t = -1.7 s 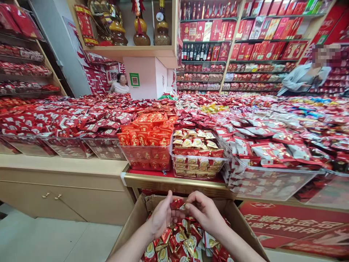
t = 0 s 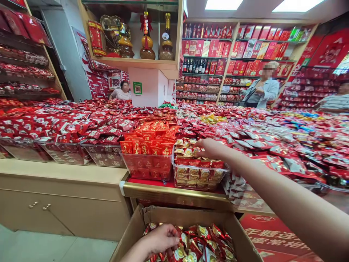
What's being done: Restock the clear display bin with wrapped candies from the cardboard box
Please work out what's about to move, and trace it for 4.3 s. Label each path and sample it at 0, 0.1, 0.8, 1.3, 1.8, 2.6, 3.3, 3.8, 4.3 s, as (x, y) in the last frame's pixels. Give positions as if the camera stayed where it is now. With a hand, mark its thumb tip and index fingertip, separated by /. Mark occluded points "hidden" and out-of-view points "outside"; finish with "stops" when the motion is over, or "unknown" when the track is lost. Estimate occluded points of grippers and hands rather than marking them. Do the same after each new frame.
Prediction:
red and gold wrapped candy: hidden hidden hidden (182, 222) (183, 219) (191, 184) (182, 153) stops
right hand: (197, 155)/(196, 148) (196, 157)/(193, 150) outside/(188, 256) (181, 230)/(180, 236) (190, 215)/(190, 222) (198, 191)/(196, 185) (185, 157)/(183, 153) (184, 155)/(184, 156) (186, 156)/(187, 157)

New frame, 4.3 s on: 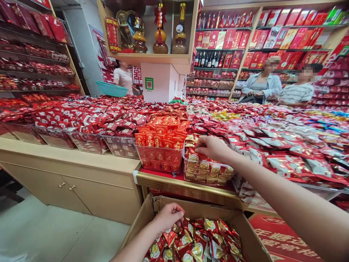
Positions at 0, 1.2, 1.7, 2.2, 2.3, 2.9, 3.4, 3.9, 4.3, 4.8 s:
red and gold wrapped candy: hidden hidden hidden hidden hidden (184, 229) (195, 206) (187, 209) (202, 207) (202, 142)
left hand: (186, 212)/(184, 214) (186, 214)/(184, 216) (187, 216)/(183, 217) (186, 222)/(183, 221) (186, 222)/(183, 222) (188, 222)/(186, 220) (191, 210)/(191, 206) (188, 215)/(195, 205) (190, 214)/(198, 194) (196, 149)/(197, 148)
right hand: (197, 150)/(198, 151) (195, 146)/(195, 147) (196, 146)/(197, 148) (197, 247)/(190, 226) (196, 257)/(186, 225) (185, 249)/(184, 235) (192, 216)/(195, 213) (193, 204)/(194, 207) (209, 209)/(204, 198) (215, 147)/(206, 140)

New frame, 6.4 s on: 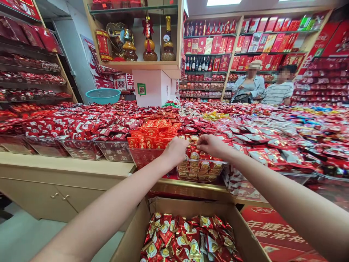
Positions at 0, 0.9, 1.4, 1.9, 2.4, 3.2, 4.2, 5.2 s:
red and gold wrapped candy: hidden hidden hidden hidden (192, 194) (194, 194) (208, 150) hidden
left hand: (185, 148)/(190, 147) (191, 187)/(196, 185) (163, 257)/(170, 228) (164, 260)/(169, 242) (174, 232)/(174, 218) (186, 192)/(192, 194) (187, 231)/(189, 229) outside/(167, 250)
right hand: (198, 148)/(198, 148) (192, 220)/(191, 214) (194, 238)/(188, 230) (196, 248)/(192, 246) (194, 198)/(193, 202) (204, 184)/(203, 189) (209, 149)/(208, 151) (214, 261)/(203, 236)

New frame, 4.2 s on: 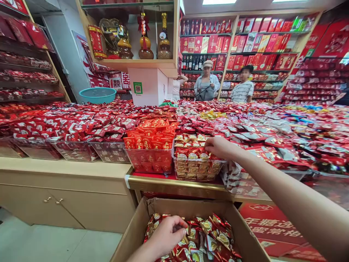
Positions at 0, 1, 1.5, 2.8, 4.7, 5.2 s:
red and gold wrapped candy: hidden hidden hidden (187, 201) (210, 141) hidden
left hand: (186, 232)/(188, 230) outside/(166, 252) (174, 227)/(175, 225) (184, 199)/(187, 199) (205, 147)/(212, 142) (168, 251)/(172, 236)
right hand: (207, 148)/(206, 150) (213, 260)/(202, 236) (194, 250)/(190, 234) (193, 198)/(189, 198) (217, 147)/(215, 146) unknown

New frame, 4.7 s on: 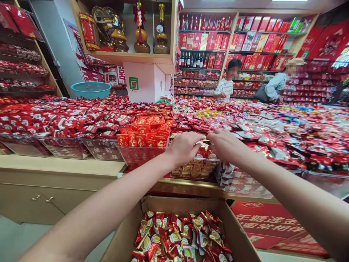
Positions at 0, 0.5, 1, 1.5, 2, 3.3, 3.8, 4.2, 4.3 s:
red and gold wrapped candy: hidden hidden hidden (187, 208) (183, 200) (173, 139) (170, 143) stops
left hand: (199, 146)/(207, 141) (160, 250)/(165, 234) (174, 225)/(176, 214) (188, 211)/(182, 204) (174, 195)/(177, 192) unknown

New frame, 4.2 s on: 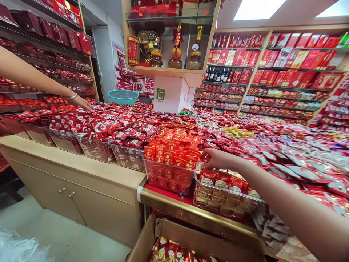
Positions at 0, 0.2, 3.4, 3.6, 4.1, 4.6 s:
right hand: (203, 169)/(202, 160) (203, 166)/(203, 159) outside unknown

